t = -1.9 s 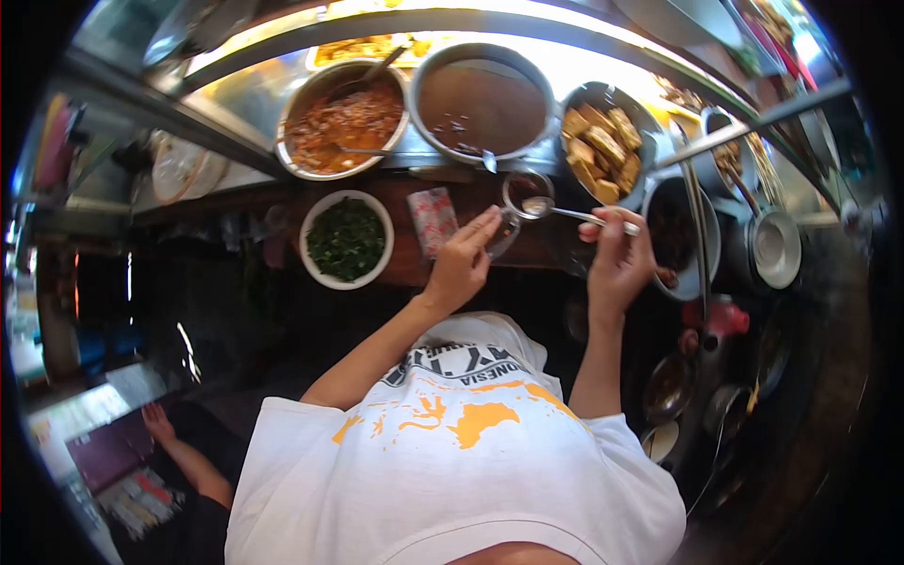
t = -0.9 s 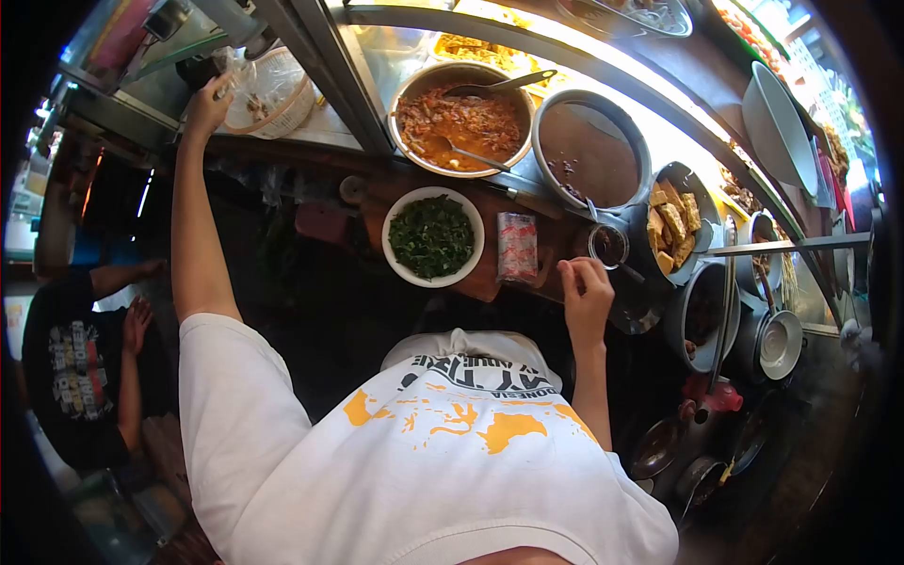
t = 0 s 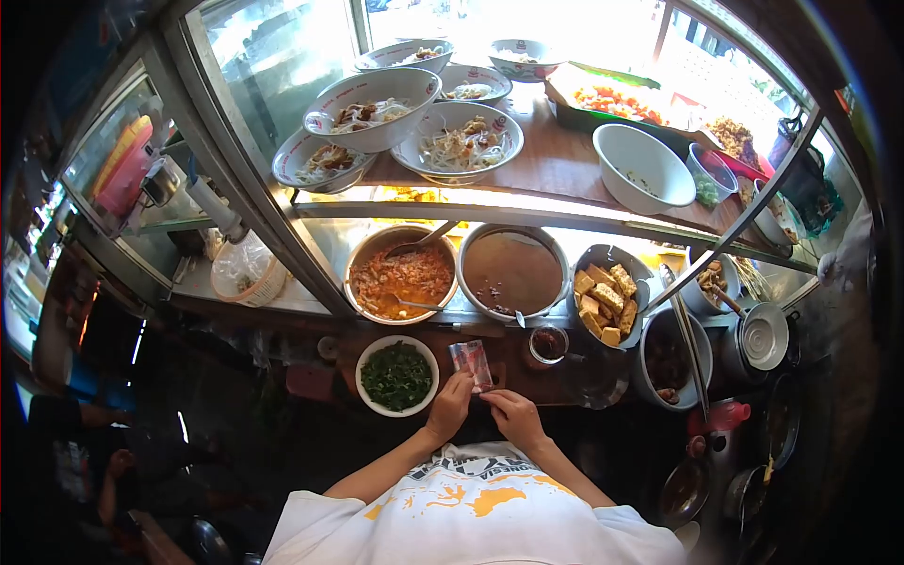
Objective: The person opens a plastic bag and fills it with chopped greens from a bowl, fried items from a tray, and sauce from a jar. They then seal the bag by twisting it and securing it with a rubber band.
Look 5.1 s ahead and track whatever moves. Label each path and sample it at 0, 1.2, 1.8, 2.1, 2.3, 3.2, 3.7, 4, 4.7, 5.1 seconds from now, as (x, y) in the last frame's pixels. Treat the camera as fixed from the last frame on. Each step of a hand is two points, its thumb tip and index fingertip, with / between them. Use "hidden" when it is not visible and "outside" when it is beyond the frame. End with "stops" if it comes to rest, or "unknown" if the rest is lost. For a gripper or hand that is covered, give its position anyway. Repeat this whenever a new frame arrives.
clear plastic bag: hidden (481, 394) (492, 401) (486, 413) (485, 405) (474, 422) (447, 416) (437, 417) (451, 418) (463, 400)
left hand: (469, 388)/(472, 380) (478, 393)/(482, 378) (486, 383)/(487, 383) (488, 384)/(482, 395) (474, 366)/(474, 389) (458, 337)/(460, 369) (443, 361)/(434, 388) (424, 372)/(420, 395) (435, 336)/(442, 367) (428, 335)/(437, 366)
right hand: (493, 405)/(484, 394) (498, 394)/(501, 392) (511, 384)/(513, 381) (500, 380)/(510, 380) (491, 377)/(505, 391) (457, 368)/(470, 383) (463, 393)/(470, 384) (455, 382)/(463, 388) (422, 362)/(447, 371) (462, 376)/(472, 367)

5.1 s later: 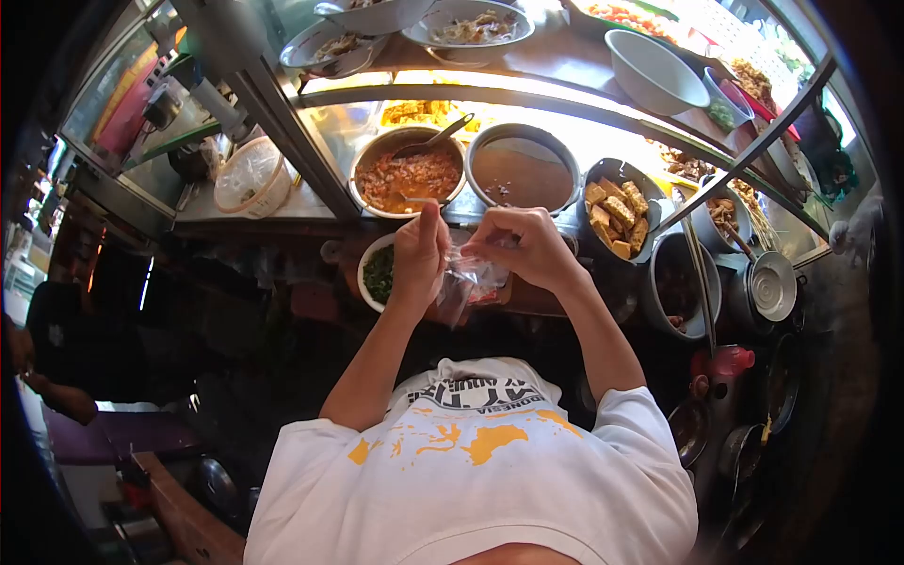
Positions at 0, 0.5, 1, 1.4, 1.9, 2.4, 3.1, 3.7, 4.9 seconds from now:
clear plastic bag: (468, 280) (493, 284) (529, 273) (566, 96) outside outside hidden hidden outside
metal serving spoon: hidden hidden hidden hidden hidden hidden (647, 16) (665, 34) (663, 9)
left hand: (433, 207)/(442, 243) (489, 255)/(488, 245) (512, 258)/(509, 232) (511, 38)/(493, 51) outside outside outside outside outside
right hand: (468, 249)/(478, 243) (533, 229)/(512, 236) (567, 237)/(568, 228) (641, 126)/(645, 93) outside outside (680, 25)/(667, 23) (683, 39)/(668, 31) (686, 18)/(677, 12)

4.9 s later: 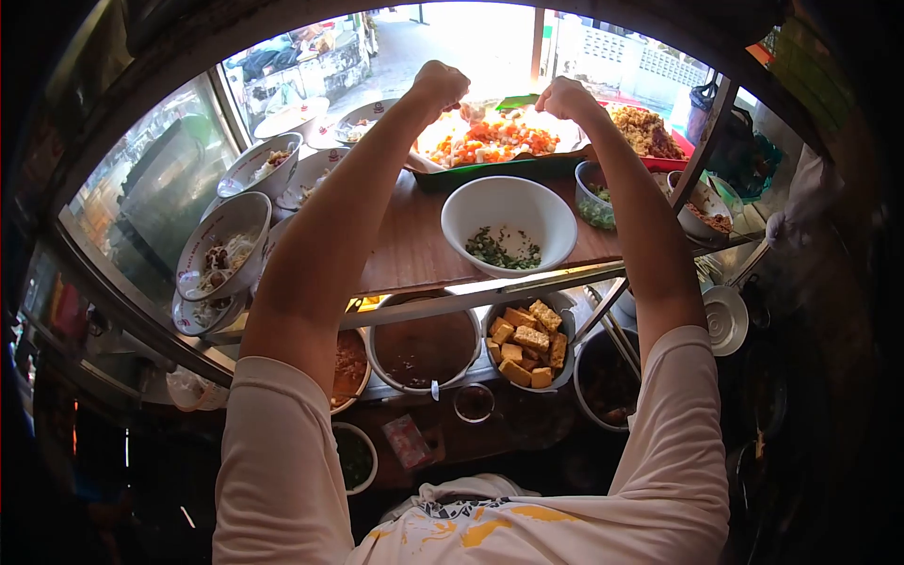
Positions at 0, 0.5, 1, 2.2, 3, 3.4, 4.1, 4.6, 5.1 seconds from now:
clear plastic bag: (460, 119) (413, 330) (324, 516) (343, 499) (339, 509) (343, 503) (344, 502) (342, 499) (339, 507)
left hand: (469, 82)/(466, 92) (384, 327)/(406, 304) (314, 519)/(321, 496) (336, 504)/(336, 482) (334, 512)/(331, 490) (336, 511)/(333, 487) (338, 509)/(335, 485) (336, 507)/(331, 483) (332, 515)/(330, 491)
right hand: (547, 108)/(537, 103) (510, 113)/(497, 98) (347, 452)/(341, 448) (349, 454)/(343, 446) (342, 498)/(334, 493) (340, 490)/(330, 486) (345, 455)/(341, 452) (340, 480)/(337, 479) (326, 472)/(322, 466)

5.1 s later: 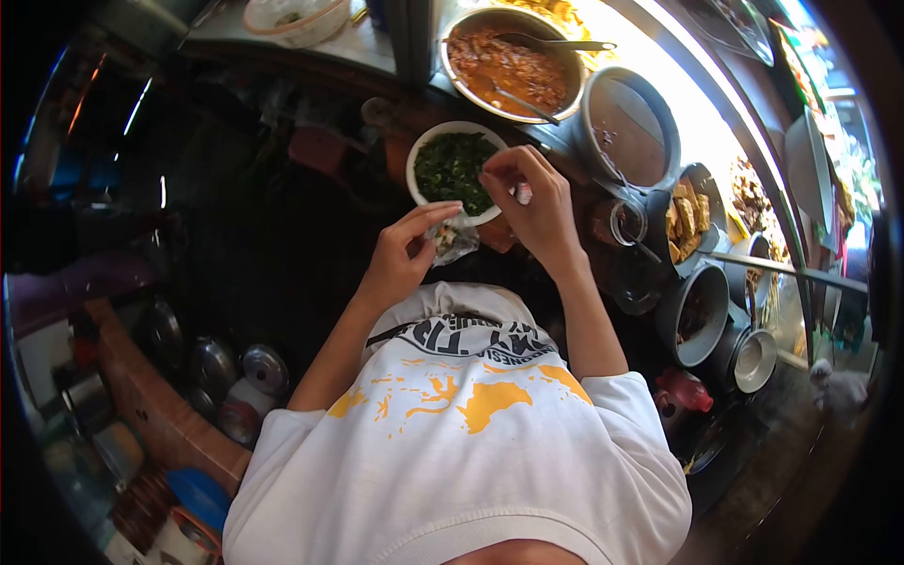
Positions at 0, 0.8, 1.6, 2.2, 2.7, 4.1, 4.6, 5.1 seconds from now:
clear plastic bag: (452, 240) (605, 255) (603, 242) (609, 238) (477, 163) hidden hidden hidden
red and white pack of plastic bags: (523, 195) (523, 195) (523, 195) (523, 195) (523, 195) (540, 202) (550, 207) (546, 199)
left hand: (429, 246)/(459, 211) (590, 250)/(622, 243) (586, 236)/(615, 222) (598, 233)/(627, 215) (445, 148)/(472, 104) (531, 229)/(540, 217) (561, 234)/(567, 218) (555, 224)/(557, 214)
right hand: (489, 184)/(493, 172) (659, 243)/(655, 238) (697, 277)/(684, 269) (684, 269)/(681, 261) (660, 246)/(660, 237) (554, 257)/(555, 242) (565, 240)/(569, 228) (590, 234)/(595, 232)

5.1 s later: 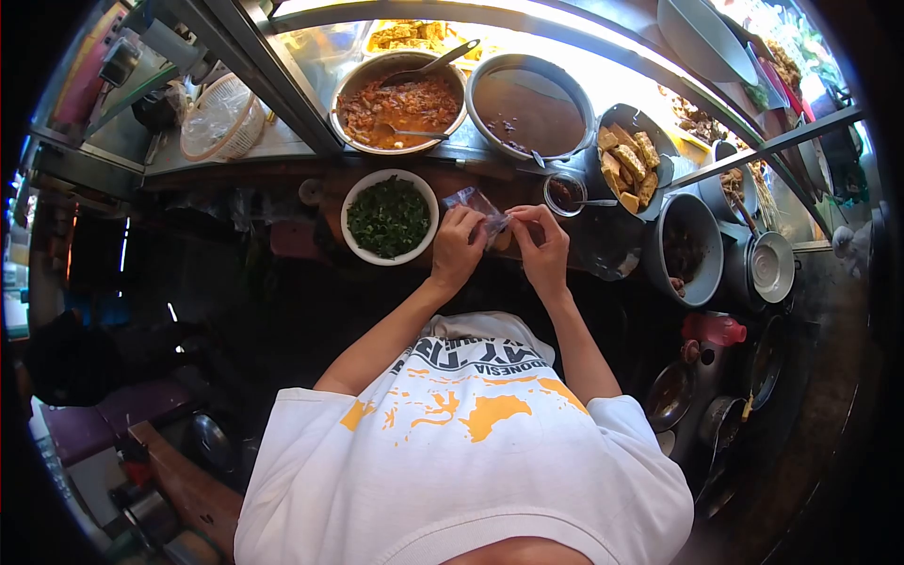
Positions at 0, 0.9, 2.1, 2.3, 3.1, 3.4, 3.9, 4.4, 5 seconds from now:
clear plastic bag: (493, 229) (516, 239) (484, 226) (483, 250) (566, 282) (633, 360) (661, 335) (775, 20) outside
left hand: (485, 227)/(482, 217) (497, 190)/(497, 198) (468, 141)/(461, 185) (489, 175)/(470, 184) (530, 237)/(534, 222) (632, 326)/(631, 299) (711, 271)/(686, 270) unknown
right hand: (511, 221)/(516, 217) (534, 191)/(540, 187) (498, 199)/(502, 182) (517, 191)/(513, 191) (604, 283)/(601, 258) (665, 340)/(675, 349) (702, 326)/(711, 313) unknown

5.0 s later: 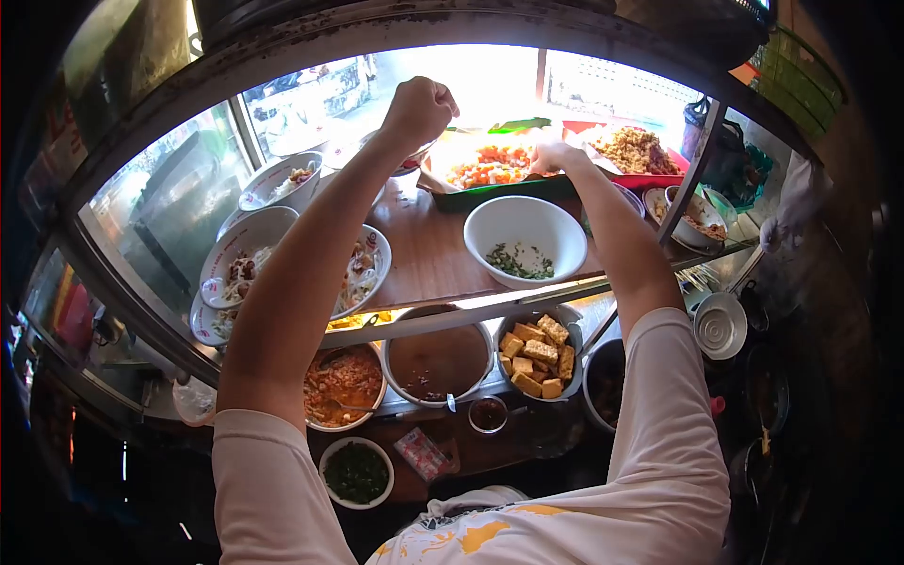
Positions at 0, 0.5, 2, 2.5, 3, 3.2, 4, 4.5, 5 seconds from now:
clear plastic bag: (441, 141) hidden (463, 148) (400, 408) (329, 536) (336, 531) (340, 517) (347, 524) (358, 525)
metal serving spoon: (537, 167) (521, 146) (531, 138) hidden hidden hidden hidden hidden hidden
left hand: (442, 105)/(454, 113) (457, 124)/(464, 124) (471, 109)/(468, 114) (371, 397)/(395, 363) (321, 540)/(322, 518) (327, 536)/(327, 515) (334, 522)/(332, 500) (344, 527)/(336, 508) (350, 533)/(346, 509)
right hand: (532, 168)/(535, 164) (531, 147)/(518, 147) (552, 128)/(544, 131) (502, 173)/(501, 174) (361, 464)/(358, 463) (358, 467)/(354, 463) (355, 465)/(355, 463) (349, 515)/(342, 512) (361, 514)/(353, 507)

